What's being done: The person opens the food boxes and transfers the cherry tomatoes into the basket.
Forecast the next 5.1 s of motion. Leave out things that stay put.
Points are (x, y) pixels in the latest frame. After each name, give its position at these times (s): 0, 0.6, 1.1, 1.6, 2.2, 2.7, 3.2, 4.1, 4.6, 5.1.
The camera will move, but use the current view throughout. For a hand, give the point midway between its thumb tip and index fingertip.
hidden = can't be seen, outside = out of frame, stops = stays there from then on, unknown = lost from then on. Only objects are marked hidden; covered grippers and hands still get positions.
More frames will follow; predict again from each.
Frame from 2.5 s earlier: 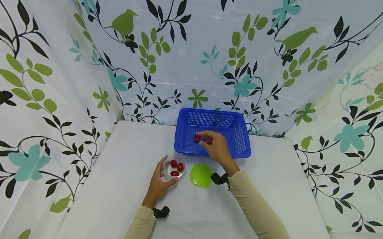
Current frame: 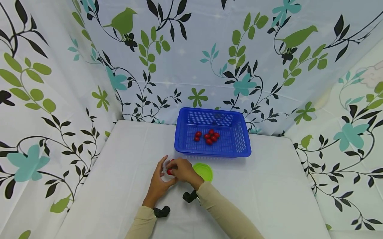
red cherry tomato: (170, 172) (169, 170) (169, 169) (172, 165) (176, 159) (182, 152) (190, 144) (204, 135) (210, 133) (215, 133)
right hand: (166, 170) (165, 169) (165, 168) (168, 164) (171, 158) (177, 150) (185, 143) (200, 134) (206, 131) (210, 130)

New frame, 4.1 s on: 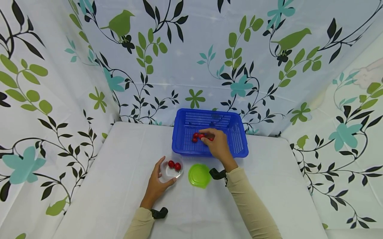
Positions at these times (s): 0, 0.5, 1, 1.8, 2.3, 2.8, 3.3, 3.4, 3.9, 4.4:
red cherry tomato: (201, 136) (208, 134) (213, 133) (217, 133) (219, 131) (220, 131) (219, 131) stops
right hand: (197, 135) (203, 132) (208, 131) (212, 131) (215, 130) (215, 130) (216, 131) (216, 131) (215, 132) (216, 134)

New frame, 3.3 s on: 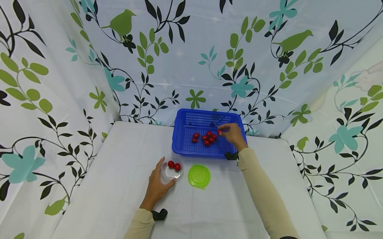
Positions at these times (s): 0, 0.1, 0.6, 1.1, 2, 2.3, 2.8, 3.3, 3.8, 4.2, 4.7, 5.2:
red cherry tomato: (220, 132) (220, 132) (219, 133) (219, 135) (219, 138) (219, 138) (217, 145) stops
right hand: (216, 131) (216, 131) (216, 133) (216, 134) (216, 137) (216, 137) (215, 133) (206, 129) (193, 137) (182, 149) (174, 158) (169, 161)

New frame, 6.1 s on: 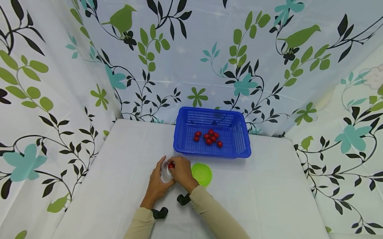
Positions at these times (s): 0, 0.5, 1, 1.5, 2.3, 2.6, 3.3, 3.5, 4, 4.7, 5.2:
red cherry tomato: (171, 166) (169, 168) (168, 166) (169, 163) (173, 155) (177, 147) (187, 133) (187, 133) (188, 131) stops
right hand: (166, 164) (164, 167) (164, 165) (166, 162) (169, 154) (174, 147) (184, 133) (184, 132) (184, 130) (186, 131) (187, 132)

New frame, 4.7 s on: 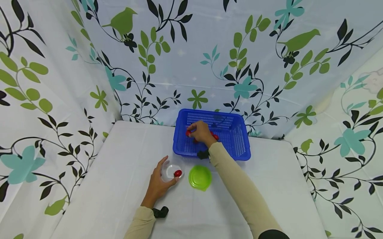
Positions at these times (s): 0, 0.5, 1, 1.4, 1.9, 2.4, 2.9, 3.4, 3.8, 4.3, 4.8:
right hand: (185, 133) (187, 134) (188, 136) (189, 136) (190, 137) (188, 131) (183, 129) (174, 145) (171, 157) (167, 165) (167, 169)

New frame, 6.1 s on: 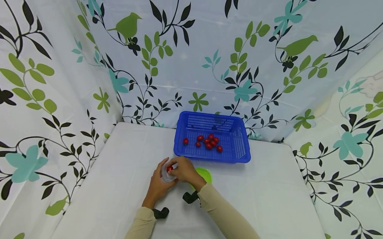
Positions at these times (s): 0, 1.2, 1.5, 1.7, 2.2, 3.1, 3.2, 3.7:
red cherry tomato: (170, 169) (171, 161) (173, 156) (177, 151) (190, 139) (191, 136) (191, 137) (193, 139)
right hand: (165, 170) (166, 161) (168, 156) (173, 150) (185, 139) (187, 137) (187, 138) (190, 139)

